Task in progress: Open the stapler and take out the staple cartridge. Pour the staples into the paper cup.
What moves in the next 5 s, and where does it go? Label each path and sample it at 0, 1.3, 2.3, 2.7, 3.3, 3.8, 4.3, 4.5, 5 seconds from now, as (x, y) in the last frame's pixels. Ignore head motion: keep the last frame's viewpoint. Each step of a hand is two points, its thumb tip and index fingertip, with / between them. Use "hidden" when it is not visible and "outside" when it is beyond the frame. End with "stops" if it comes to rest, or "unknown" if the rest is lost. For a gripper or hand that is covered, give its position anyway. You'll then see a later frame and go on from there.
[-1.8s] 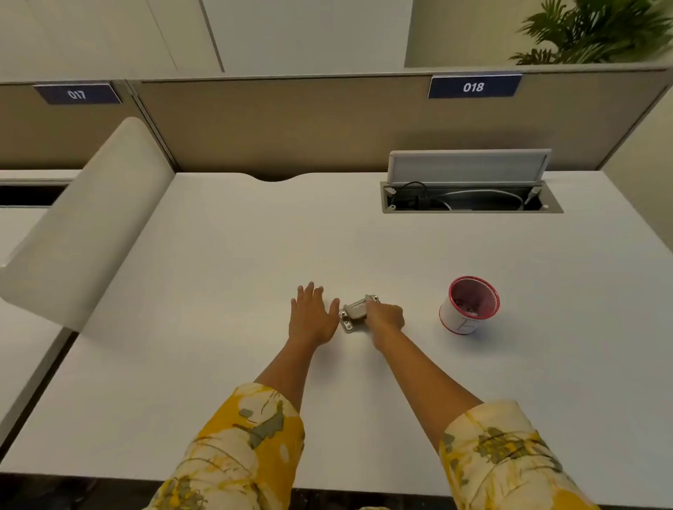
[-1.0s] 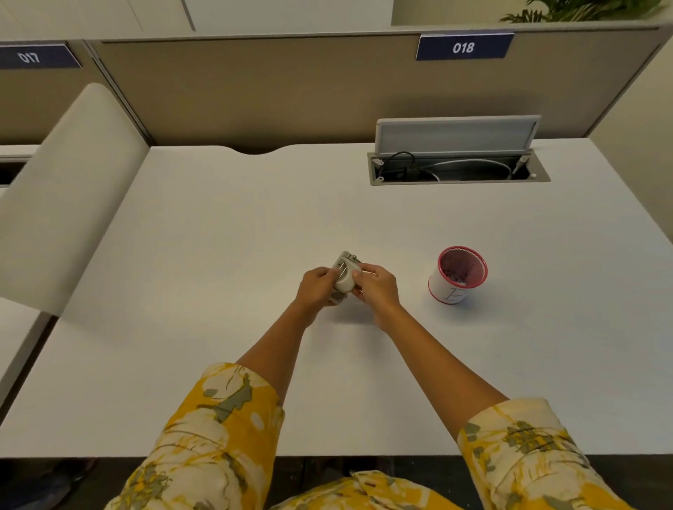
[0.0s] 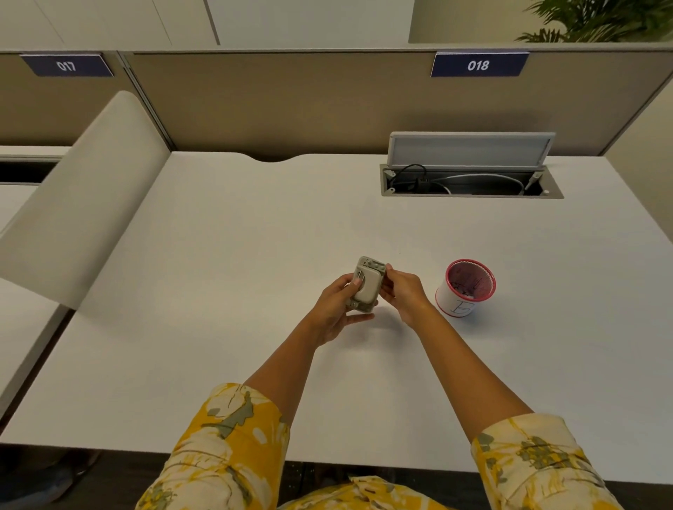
grey metal stapler (hole-punch style): (367, 283) (359, 289) (376, 272) (375, 269) (369, 266) (387, 256) (405, 260) (403, 275) (399, 308)
left hand: (361, 280)/(367, 280) (337, 266)/(357, 278) (355, 275)/(373, 276) (352, 273)/(370, 272) (345, 272)/(365, 272) (344, 267)/(360, 265) (346, 267)/(361, 265) (337, 269)/(353, 268) (344, 274)/(360, 273)
right hand: (388, 268)/(375, 272) (362, 274)/(364, 275) (385, 260)/(383, 260) (384, 256)/(384, 256) (382, 253)/(380, 254) (396, 256)/(385, 255) (412, 246)/(392, 253) (395, 271)/(392, 272) (400, 300)/(402, 309)

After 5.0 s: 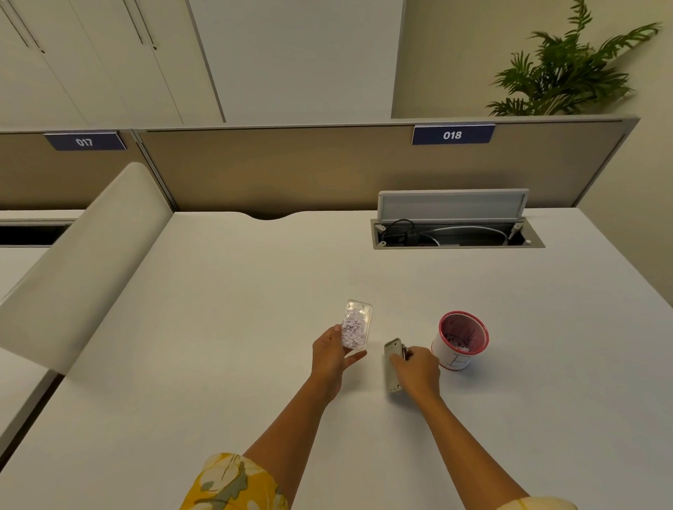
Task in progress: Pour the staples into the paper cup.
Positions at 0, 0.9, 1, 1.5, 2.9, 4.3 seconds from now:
grey metal stapler (hole-punch style): (394, 365) (415, 391) stops
clear plastic cartridge tray: (355, 325) (397, 342) (401, 343) (462, 326) (465, 332) (466, 330)
pile of small white bits: (353, 330) (391, 345) (397, 346) (457, 327) hidden (459, 342)
left hand: (339, 330)/(355, 329) (377, 334)/(392, 344) (383, 334)/(399, 344) (416, 320)/(429, 324) (441, 357)/(449, 332) (436, 356)/(448, 333)
right hand: (396, 355)/(399, 363) (421, 321)/(411, 324) (424, 326)/(417, 327) (495, 322)/(492, 322) (475, 328)/(478, 317) (487, 344)/(489, 333)

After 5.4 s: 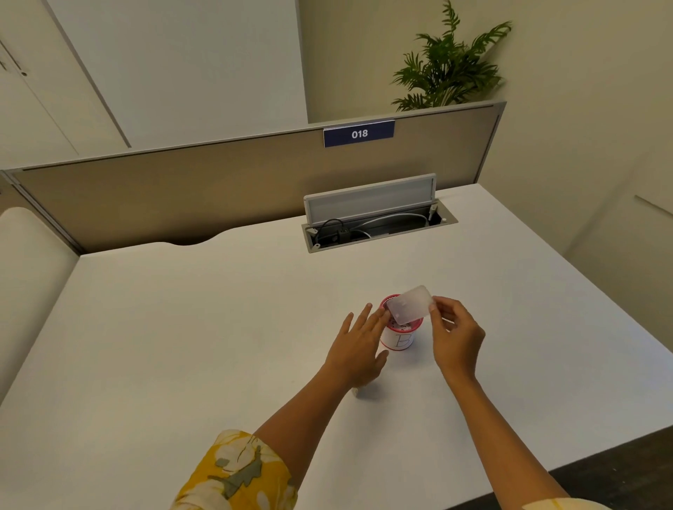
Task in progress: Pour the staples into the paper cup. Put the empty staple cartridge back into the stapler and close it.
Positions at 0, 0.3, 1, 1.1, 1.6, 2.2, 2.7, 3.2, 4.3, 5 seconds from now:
grey metal stapler (hole-punch style): (356, 391) (356, 391) (345, 365) (344, 365) (344, 351) (319, 339) (315, 346) (321, 346) (313, 334) (309, 328)
clear plastic cartridge tray: (410, 304) (383, 305) (295, 339) (292, 343) (292, 351) (305, 342) hidden hidden hidden hidden
left hand: (392, 345)/(387, 308) (388, 312)/(367, 284) (284, 323)/(292, 318) (276, 326)/(286, 322) (280, 331)/(288, 328) (289, 330)/(312, 322) (298, 333)/(325, 328) (311, 326)/(328, 321) (302, 328)/(310, 317) (303, 340)/(307, 324)
right hand: (432, 308)/(436, 298) (400, 299)/(399, 291) (333, 374)/(355, 344) (335, 376)/(352, 348) (341, 348)/(353, 341) (304, 342)/(322, 323) (309, 344)/(321, 325) (316, 347)/(326, 327) (334, 341)/(329, 334) (328, 342)/(328, 330)

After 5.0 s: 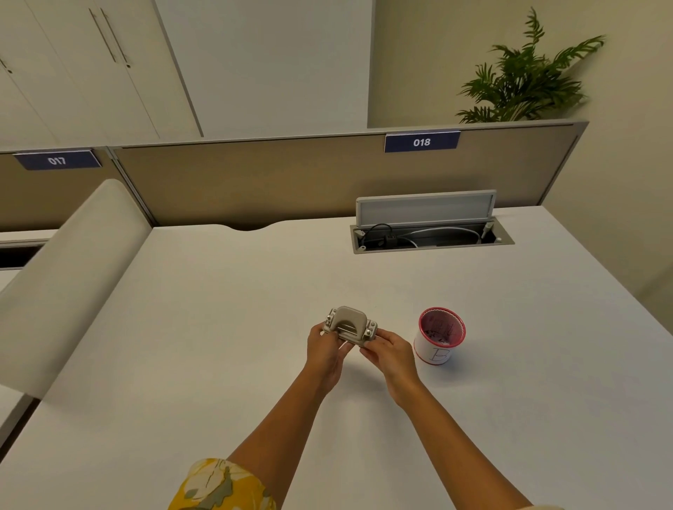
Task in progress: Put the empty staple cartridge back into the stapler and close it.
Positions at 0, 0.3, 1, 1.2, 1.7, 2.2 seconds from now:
grey metal stapler (hole-punch style): (350, 325) (351, 323) (345, 316) (342, 311) (333, 293) (324, 267)
left hand: (340, 336)/(346, 322) (343, 331)/(340, 319) (339, 324)/(332, 307) (337, 318)/(328, 301) (327, 300)/(318, 288) (317, 279)/(310, 262)
right hand: (364, 343)/(366, 330) (364, 343)/(370, 328) (356, 332)/(366, 311) (352, 324)/(362, 306) (343, 305)/(358, 291) (339, 277)/(342, 264)

